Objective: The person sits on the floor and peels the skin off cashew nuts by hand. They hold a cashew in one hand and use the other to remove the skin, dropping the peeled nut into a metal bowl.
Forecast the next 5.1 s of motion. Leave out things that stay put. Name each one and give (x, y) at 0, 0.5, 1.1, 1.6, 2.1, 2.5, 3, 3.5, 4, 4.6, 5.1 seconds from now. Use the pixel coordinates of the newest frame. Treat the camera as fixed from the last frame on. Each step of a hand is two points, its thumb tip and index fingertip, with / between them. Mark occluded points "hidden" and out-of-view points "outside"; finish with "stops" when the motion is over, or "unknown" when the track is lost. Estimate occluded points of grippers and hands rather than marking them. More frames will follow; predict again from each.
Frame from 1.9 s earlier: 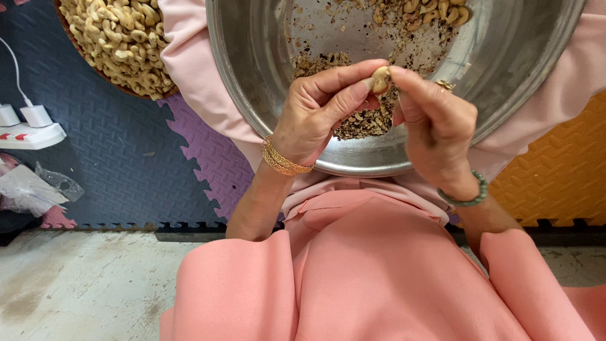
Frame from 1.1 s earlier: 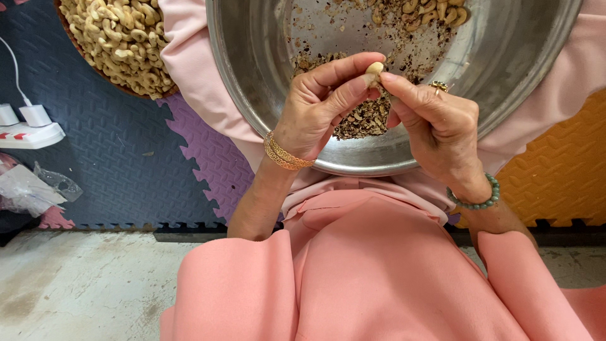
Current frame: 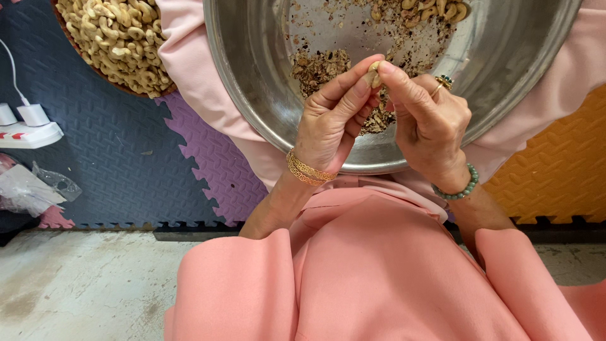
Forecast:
small pale cashew nut: (375, 74) (370, 69) (376, 71) (377, 67) (377, 67) (377, 66) (370, 67) (375, 72) (376, 80) (365, 66) (368, 57)
small dark-handled peeling knife: (400, 86) (406, 82) (395, 88) (395, 88) (393, 87) (397, 84) (402, 82) (389, 80) (393, 80) (402, 78) (407, 80)
left hand: (369, 89)/(374, 61) (361, 80)/(376, 53) (367, 82)/(374, 55) (367, 79)/(376, 53) (369, 79)/(375, 53) (368, 78)/(374, 52) (360, 76)/(371, 52) (363, 82)/(368, 62) (366, 89)/(370, 66) (351, 79)/(360, 48) (355, 70)/(356, 51)
right hand: (400, 83)/(387, 71) (409, 83)/(397, 71) (398, 94)/(387, 66) (398, 95)/(389, 67) (394, 92)/(386, 66) (414, 82)/(390, 63) (406, 85)/(396, 66) (398, 86)/(387, 63) (397, 84)/(389, 72) (403, 84)/(393, 57) (380, 79)/(390, 57)

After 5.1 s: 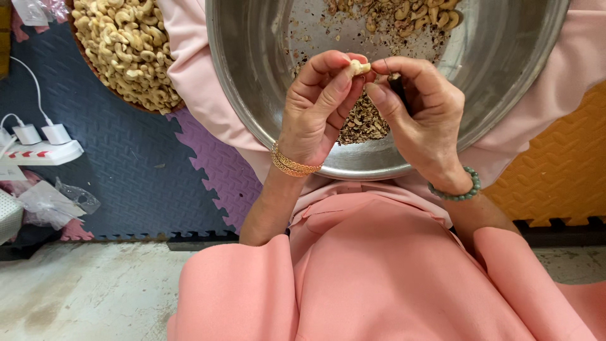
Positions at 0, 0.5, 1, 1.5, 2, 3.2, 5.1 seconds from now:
small pale cashew nut: (358, 68) (358, 67) (363, 71) (364, 70) (361, 69) (346, 71) hidden
small dark-handled peeling knife: (397, 87) (383, 90) (385, 86) (383, 87) (376, 97) (397, 83) (415, 82)
left hand: (347, 81)/(346, 63) (348, 87)/(347, 49) (356, 93)/(352, 50) (357, 91)/(352, 50) (360, 94)/(347, 53) (333, 83)/(338, 59) outside
right hand: (371, 88)/(380, 67) (383, 97)/(375, 62) (384, 94)/(375, 60) (387, 93)/(393, 67) (380, 101)/(372, 81) (405, 83)/(387, 76) (393, 80)/(393, 84)

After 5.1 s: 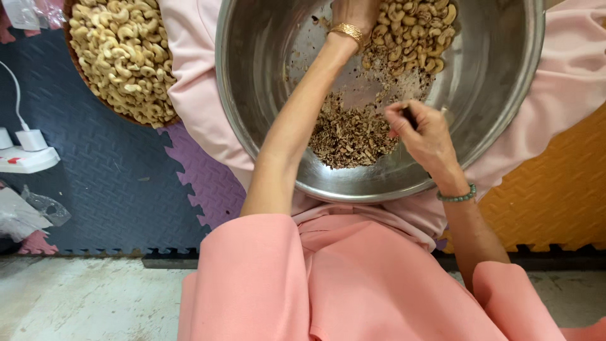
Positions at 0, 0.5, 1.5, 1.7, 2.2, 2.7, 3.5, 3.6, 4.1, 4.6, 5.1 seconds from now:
plump cashew nut with skin patches: hidden (361, 45) (386, 111) (385, 115) (388, 117) (386, 131) (381, 124) (382, 118) (381, 124) (363, 127) (365, 129)
small dark-handled peeling knife: (409, 117) (410, 79) (401, 132) (398, 138) (404, 141) (403, 137) (419, 123) (409, 130) (411, 133) (392, 148) (380, 147)
left hand: (363, 0)/(370, 11) (356, 63)/(362, 34) (370, 122)/(387, 95) (371, 128)/(388, 100) (374, 133)/(390, 98) (375, 147)/(389, 111) (372, 141)/(382, 107) (371, 137)/(380, 106) (370, 135)/(377, 115) (352, 139)/(356, 108) (353, 132)/(363, 109)
right hand: (389, 113)/(389, 116) (411, 95)/(406, 66) (409, 141)/(399, 119) (413, 145)/(398, 124) (414, 146)/(412, 115) (410, 146)/(404, 114) (420, 139)/(410, 107) (416, 144)/(404, 113) (387, 134)/(394, 111) (404, 149)/(392, 125) (392, 157)/(377, 138)

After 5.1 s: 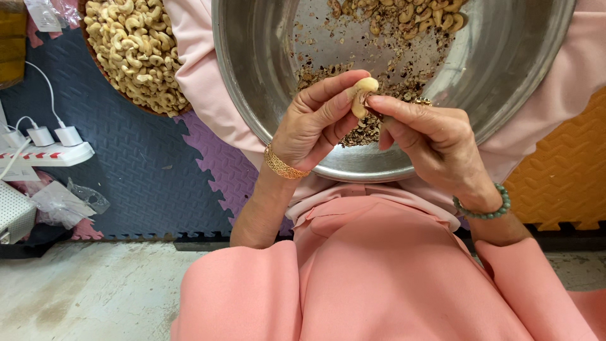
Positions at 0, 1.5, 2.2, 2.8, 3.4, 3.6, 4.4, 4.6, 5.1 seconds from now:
plump cashew nut with skin patches: (363, 97) (366, 96) (363, 92) (362, 97) (367, 94) (366, 90) (369, 80) stops
small dark-handled peeling knife: (378, 114) (377, 110) (377, 112) (382, 110) (388, 112) (387, 90) (383, 91) (384, 92) (389, 88)
left hand: (349, 101)/(360, 75) (354, 103)/(361, 79) (352, 95)/(357, 74) (353, 97)/(358, 78) (357, 96)/(360, 78) (357, 95)/(358, 75) (365, 99)/(361, 70) (364, 100)/(361, 71) (360, 103)/(359, 73)
right hand: (391, 124)/(374, 104) (383, 110)/(379, 93) (388, 120)/(375, 91) (386, 117)/(378, 87) (401, 101)/(378, 82) (393, 101)/(381, 78) (392, 99)/(386, 73) (400, 94)/(385, 72) (404, 90)/(384, 69)

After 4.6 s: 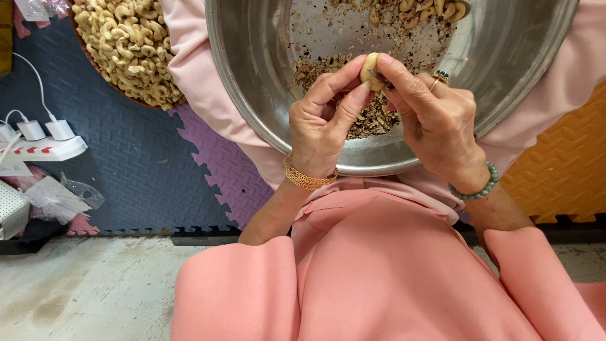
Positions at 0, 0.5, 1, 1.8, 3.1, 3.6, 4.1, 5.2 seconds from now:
plump cashew nut with skin patches: (370, 72) (368, 75) (367, 83) (375, 86) (375, 89) (374, 95) (375, 90) (379, 104)
small dark-handled peeling knife: (385, 83) (391, 79) (396, 95) (392, 112) (394, 97) (393, 97) (401, 101) (394, 104)
left hand: (366, 92)/(362, 62) (361, 95)/(361, 64) (353, 93)/(362, 64) (362, 94)/(372, 64) (363, 102)/(371, 75) (364, 104)/(369, 76) (367, 105)/(371, 77) (367, 112)/(372, 83)
right hand: (402, 86)/(387, 63) (406, 81)/(386, 60) (401, 104)/(386, 72) (395, 113)/(387, 72) (404, 97)/(390, 73) (403, 105)/(388, 74) (423, 88)/(390, 72) (417, 104)/(390, 82)

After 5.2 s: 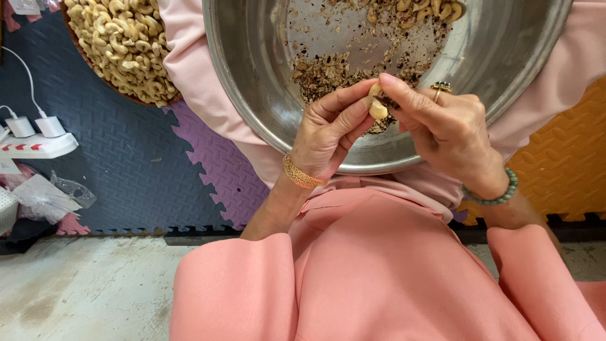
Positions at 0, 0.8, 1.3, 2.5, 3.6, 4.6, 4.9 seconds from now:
plump cashew nut with skin patches: (377, 102) (379, 103) (384, 105) (370, 85) (377, 72) (371, 77) (370, 74)
left hand: (365, 110)/(370, 81) (367, 110)/(374, 81) (372, 113)/(375, 86) (363, 97)/(373, 57) (370, 82)/(379, 49) (361, 87)/(372, 52) (364, 84)/(373, 48)
right hand: (415, 102)/(388, 80) (407, 109)/(390, 82) (430, 107)/(391, 83) (400, 116)/(383, 91) (398, 104)/(391, 71) stops

